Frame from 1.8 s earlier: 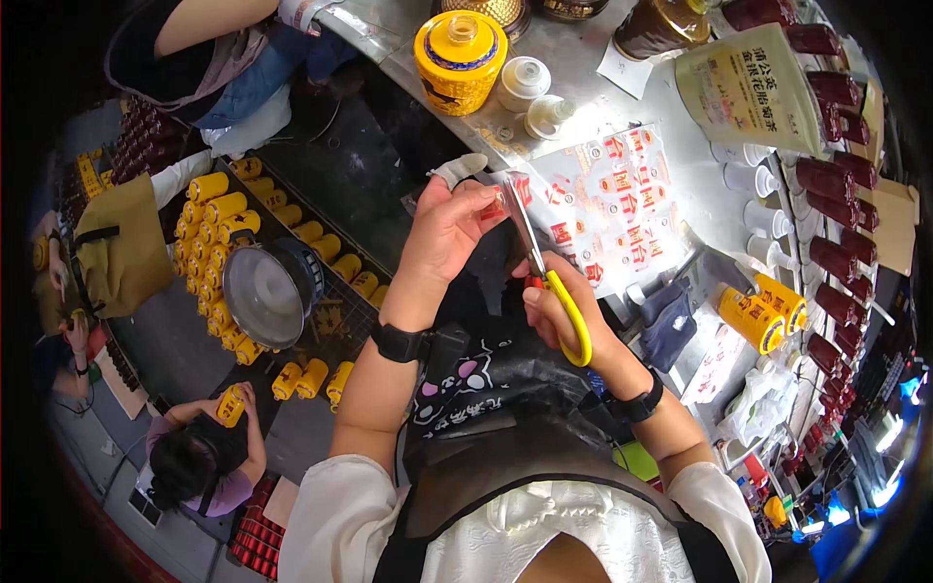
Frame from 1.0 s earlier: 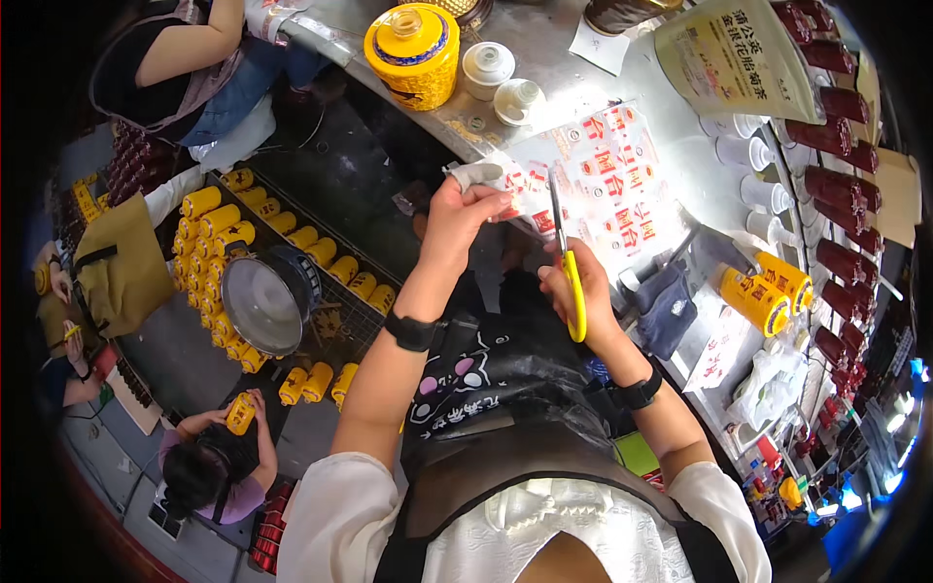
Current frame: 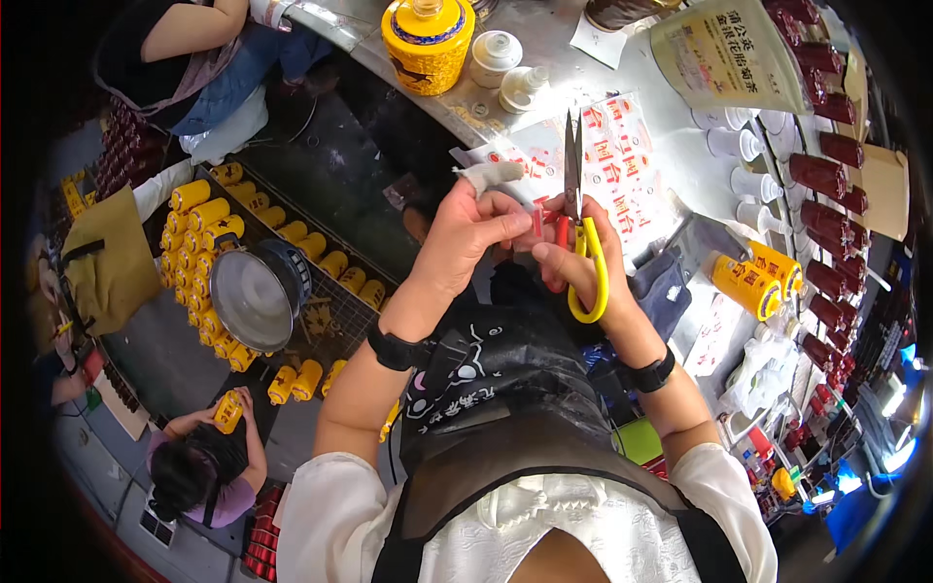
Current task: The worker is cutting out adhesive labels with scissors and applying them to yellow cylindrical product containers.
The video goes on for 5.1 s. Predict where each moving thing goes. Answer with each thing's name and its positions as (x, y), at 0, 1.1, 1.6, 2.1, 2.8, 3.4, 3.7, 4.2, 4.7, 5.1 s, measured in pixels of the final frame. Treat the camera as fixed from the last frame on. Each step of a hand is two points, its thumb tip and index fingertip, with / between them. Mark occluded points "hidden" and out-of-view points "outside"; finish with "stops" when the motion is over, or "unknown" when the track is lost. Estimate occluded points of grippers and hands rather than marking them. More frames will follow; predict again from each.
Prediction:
yellow and red handled scissors: (579, 223) (588, 221) (551, 270) (549, 259) (537, 227) (550, 242) (572, 273) (548, 301) (534, 297) (547, 302)
small red label cutout: (534, 224) (515, 217) (512, 195) (514, 195) (502, 175) (370, 95) (269, 10) outside hidden hidden
left hand: (528, 220)/(519, 177) (503, 216)/(485, 179) (510, 196)/(491, 172) (514, 200)/(494, 176) (502, 179)/(485, 166) (365, 99)/(343, 91) (273, 6)/(258, 15) outside outside (284, 5)/(279, 0)
right hand: (535, 250)/(547, 210) (545, 237)/(565, 207) (529, 287)/(527, 267) (531, 269)/(527, 261) (522, 227)/(522, 237) (534, 256)/(531, 249) (555, 287)/(556, 275) (532, 305)/(530, 299) (515, 303)/(517, 297) (525, 303)/(530, 293)

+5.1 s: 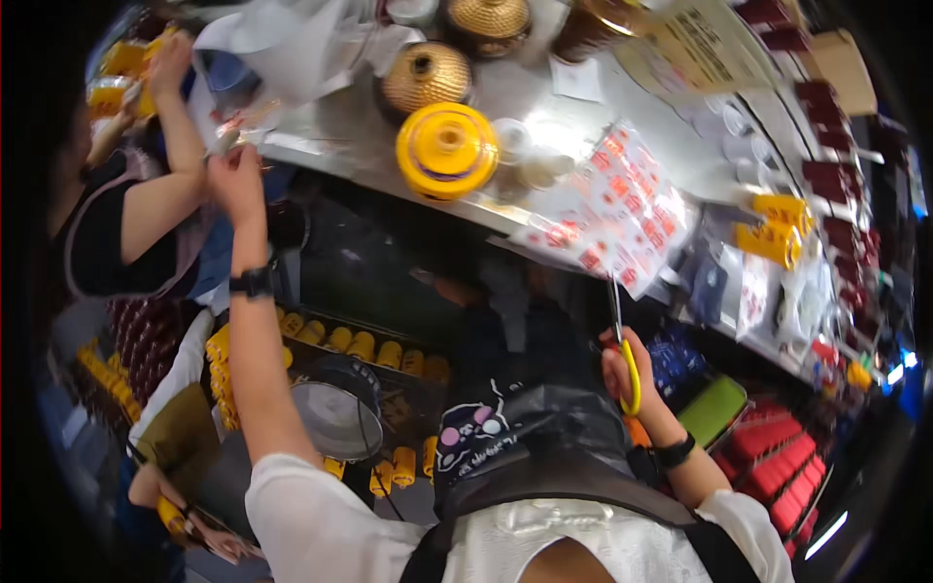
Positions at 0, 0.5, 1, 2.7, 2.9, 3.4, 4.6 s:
yellow and red handled scissors: (622, 344) (660, 319) (676, 308) (632, 286) (630, 279) (634, 283) (620, 326)
small red label cutout: hidden (584, 261) (568, 268) (587, 331) (587, 331) (588, 326) (570, 264)
left hand: (252, 146)/(242, 142) (578, 272)/(555, 272) (562, 261)/(540, 269) (571, 335)/(558, 299) (578, 331)/(562, 290) (555, 338)/(536, 304) (568, 258)/(544, 242)
right hand: (605, 352)/(605, 341) (643, 327)/(645, 314) (661, 319)/(660, 306) (605, 313)/(605, 276) (609, 302)/(608, 270) (611, 304)/(608, 270) (612, 340)/(606, 334)

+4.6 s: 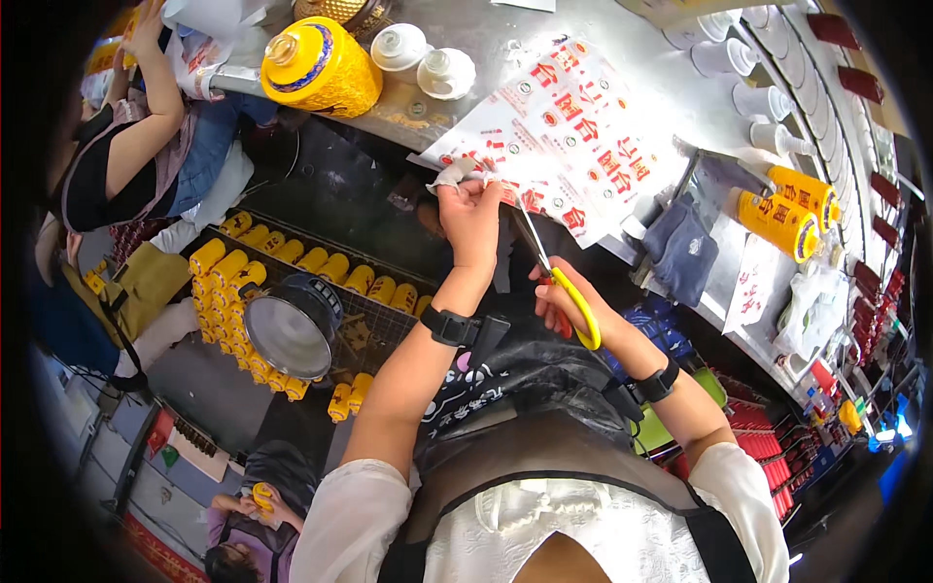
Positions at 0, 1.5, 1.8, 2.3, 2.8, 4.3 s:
yellow and red handled scissors: (554, 274) (541, 263) (539, 258) (538, 251) (539, 249) (527, 238)
small red label cutout: (500, 189) (507, 192) (506, 191) (502, 182) (500, 184) (480, 177)
left hand: (499, 182)/(473, 162) (505, 188)/(482, 181) (510, 194)/(488, 187) (506, 190)/(490, 182) (502, 190)/(485, 179) (474, 180)/(455, 173)
right hand: (538, 287)/(537, 280) (523, 272)/(523, 264) (519, 264)/(519, 257) (521, 259)/(521, 251) (522, 258)/(519, 252) (512, 249)/(511, 250)

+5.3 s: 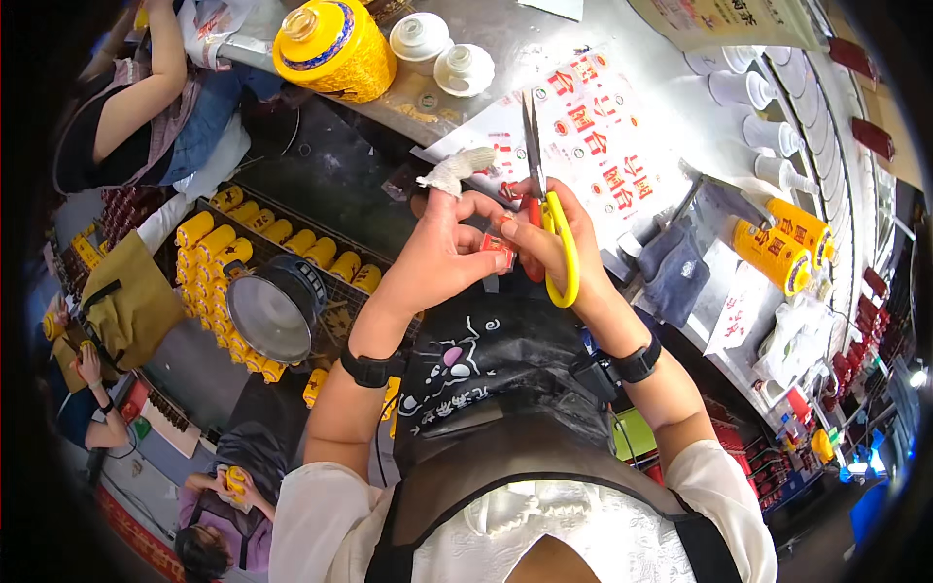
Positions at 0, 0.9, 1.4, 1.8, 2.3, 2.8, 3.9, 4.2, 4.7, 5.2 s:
yellow and red handled scissors: (545, 204) (577, 229) (555, 273) (558, 268) (558, 258) (570, 263) (540, 325) (533, 318) stops
small red label cutout: (497, 249) (500, 210) (511, 216) (514, 207) (520, 203) (456, 201) hidden hidden (211, 45) (206, 14)
left hand: (502, 252)/(474, 158) (499, 205)/(481, 167) (510, 208)/(489, 161) (520, 205)/(495, 158) (522, 196)/(503, 153) (444, 192)/(421, 155) outside (201, 33)/(180, 49) (210, 43)/(199, 55) (200, 13)/(191, 18)
right hand: (503, 225)/(516, 196) (552, 237)/(554, 221) (538, 291)/(533, 275) (542, 284)/(541, 277) (544, 266)/(543, 271) (555, 279)/(551, 272) (529, 323)/(523, 318) (522, 320)/(517, 316) stops

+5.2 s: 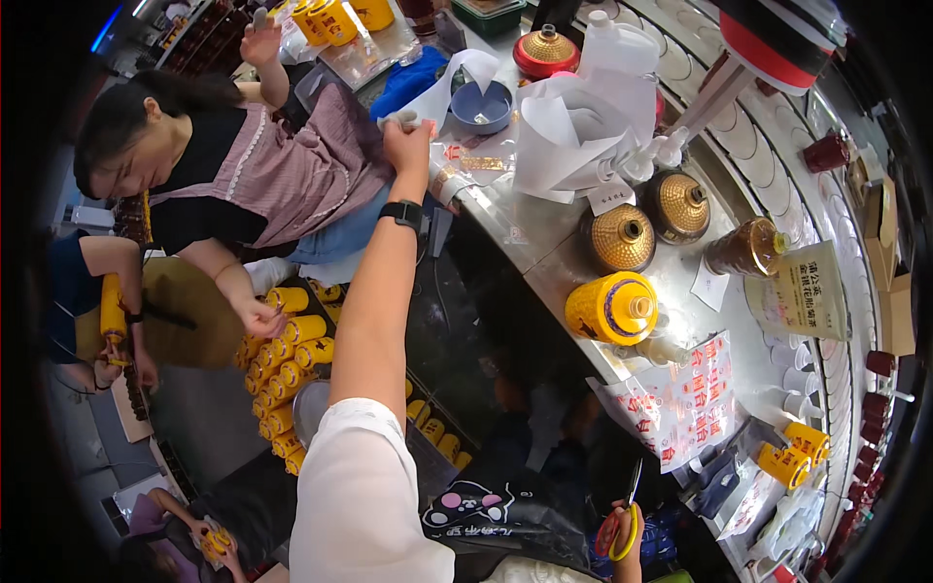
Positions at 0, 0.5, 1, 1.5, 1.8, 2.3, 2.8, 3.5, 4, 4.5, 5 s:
yellow and red handled scissors: (627, 509) (623, 511) (638, 507) (686, 499) (698, 499) (695, 488) (694, 485) (695, 480) (694, 479) (695, 475) (677, 488)
white sheet of red labels: (681, 402) (681, 402) (681, 402) (681, 402) (670, 391) (664, 390) (663, 392) (665, 390) (673, 388) (666, 384) (673, 398)
small red label cutout: hidden hidden hidden hidden hidden hidden hidden (645, 434) (651, 436) (644, 457) (617, 465)
left hand: (428, 122)/(414, 117) (454, 100)/(450, 89) (495, 187)/(480, 174) (639, 447)/(628, 437) (657, 450)/(632, 446) (654, 451)/(633, 449) (654, 452)/(637, 448) (623, 426)/(637, 426) (639, 436)/(647, 430) (630, 461)/(631, 459) (616, 471)/(603, 449)
right hand: (621, 509)/(617, 505) (617, 510)/(613, 507) (622, 511)/(628, 503) (669, 501)/(677, 492) (684, 503)/(690, 493) (681, 494)/(686, 483) (678, 491)/(682, 482) (681, 486)/(683, 476) (682, 485)/(683, 475) (682, 480)/(685, 470) (666, 499)/(664, 482)

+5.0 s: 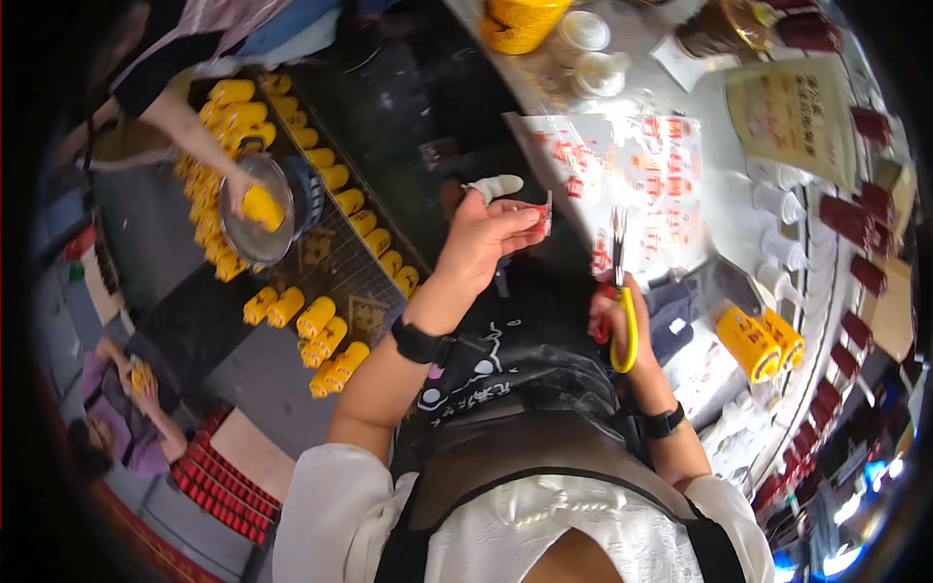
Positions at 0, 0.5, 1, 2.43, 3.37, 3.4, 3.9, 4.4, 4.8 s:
yellow and red handled scissors: (620, 291) (606, 308) (604, 276) (612, 253) (636, 220) (636, 220) (627, 227) (642, 238) (614, 281)
small red label cutout: (538, 216) (574, 220) (581, 206) (584, 187) (589, 244) (588, 244) (580, 251) (593, 257) (559, 216)
left hand: (534, 214)/(522, 188) (569, 212)/(562, 186) (578, 203)/(560, 179) (586, 182)/(572, 164) (598, 250)/(608, 164) (595, 250)/(605, 165) (589, 262)/(593, 178) (589, 252)/(581, 220) (562, 209)/(549, 176)
right hand: (602, 302)/(602, 279) (590, 328)/(578, 296) (585, 292)/(585, 275) (602, 258)/(594, 255) (603, 232)/(614, 206) (604, 231)/(616, 205) (595, 238)/(608, 217) (609, 236)/(629, 218) (600, 296)/(599, 279)

